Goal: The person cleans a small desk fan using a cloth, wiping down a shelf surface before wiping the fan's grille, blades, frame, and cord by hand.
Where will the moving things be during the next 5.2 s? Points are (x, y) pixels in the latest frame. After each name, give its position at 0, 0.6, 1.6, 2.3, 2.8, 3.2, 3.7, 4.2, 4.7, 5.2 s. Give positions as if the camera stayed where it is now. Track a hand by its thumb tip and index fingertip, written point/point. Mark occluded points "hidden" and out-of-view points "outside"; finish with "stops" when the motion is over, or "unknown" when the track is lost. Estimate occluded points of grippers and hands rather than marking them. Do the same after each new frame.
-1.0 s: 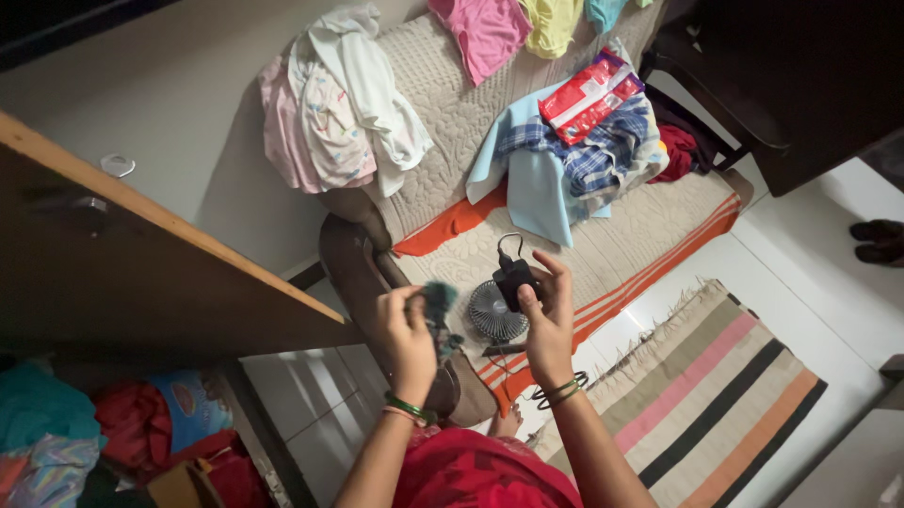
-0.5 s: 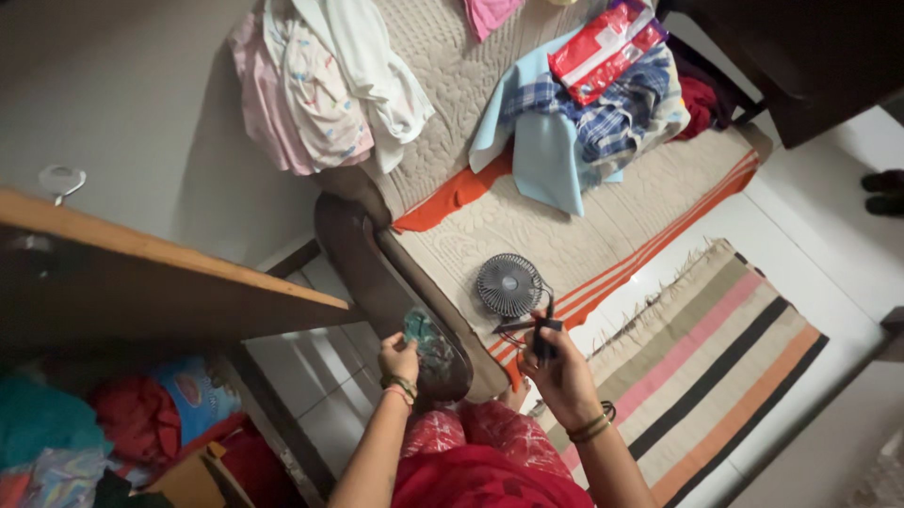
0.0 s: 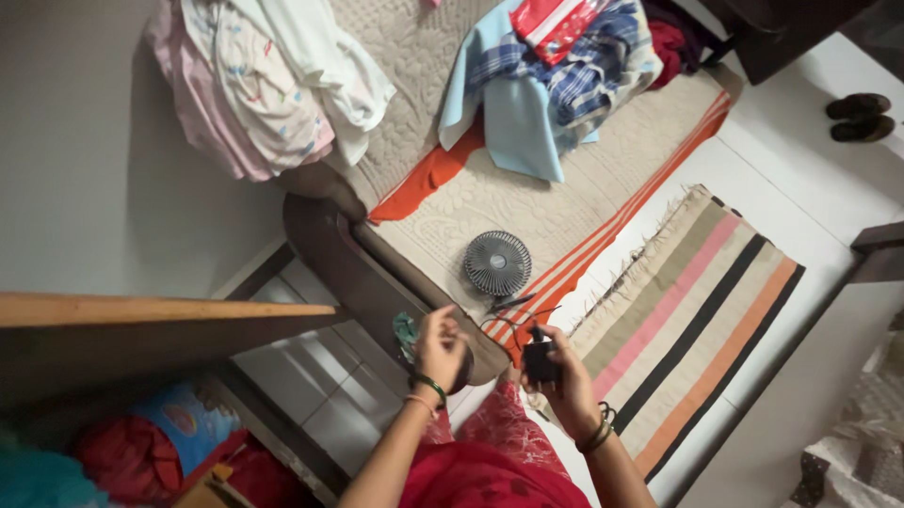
black charger with cord: (540, 361) (617, 306) (547, 355) (549, 360) (583, 307) (546, 330) (522, 365) (526, 367) (533, 330) (529, 357)
left hand: (460, 337)/(448, 307) (512, 398)/(529, 387) (558, 334)/(562, 329) (512, 308)/(530, 300) (497, 371)/(510, 370) (507, 349)/(519, 347) (487, 322)/(497, 311) (461, 327)/(475, 326) (488, 354)/(504, 354) (463, 341)/(473, 334)
right hand: (553, 354)/(530, 335) (595, 314)/(631, 264) (561, 332)/(535, 325) (551, 350)/(524, 331) (573, 307)/(599, 277) (532, 330)/(547, 300) (518, 349)/(513, 365) (534, 355)/(518, 362) (518, 338)/(537, 304) (538, 345)/(507, 339)

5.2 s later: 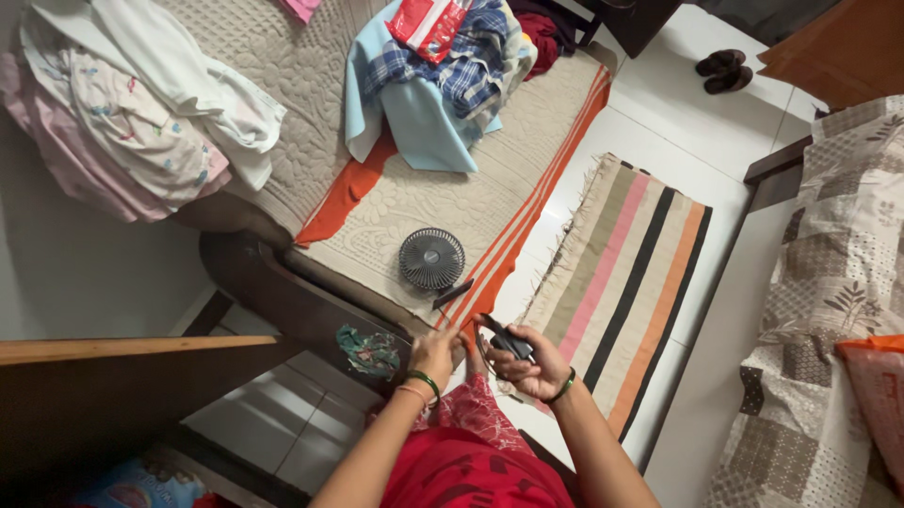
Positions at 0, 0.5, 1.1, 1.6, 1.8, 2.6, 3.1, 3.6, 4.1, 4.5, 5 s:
black charger with cord: (511, 343) (503, 325) (477, 378) (487, 354) (486, 363) (484, 356) (481, 347) (480, 345) (479, 346) stops
left hand: (450, 341)/(459, 333) (469, 366)/(477, 361) (458, 374)/(459, 366) (481, 364)/(475, 348) (467, 366)/(463, 343) (479, 370)/(465, 361) (472, 363)/(466, 362) (465, 362)/(469, 347) (470, 365)/(476, 351) (474, 367)/(467, 362) (483, 354)/(459, 342)
right hand: (513, 329)/(484, 330) (489, 330)/(517, 301) (480, 356)/(468, 375) (479, 348)/(477, 344) (477, 360)/(475, 366) (483, 340)/(468, 344) (493, 332)/(472, 336) (489, 338)/(471, 339) (479, 339)/(470, 341) (483, 341)/(473, 347) (481, 355)/(485, 348)

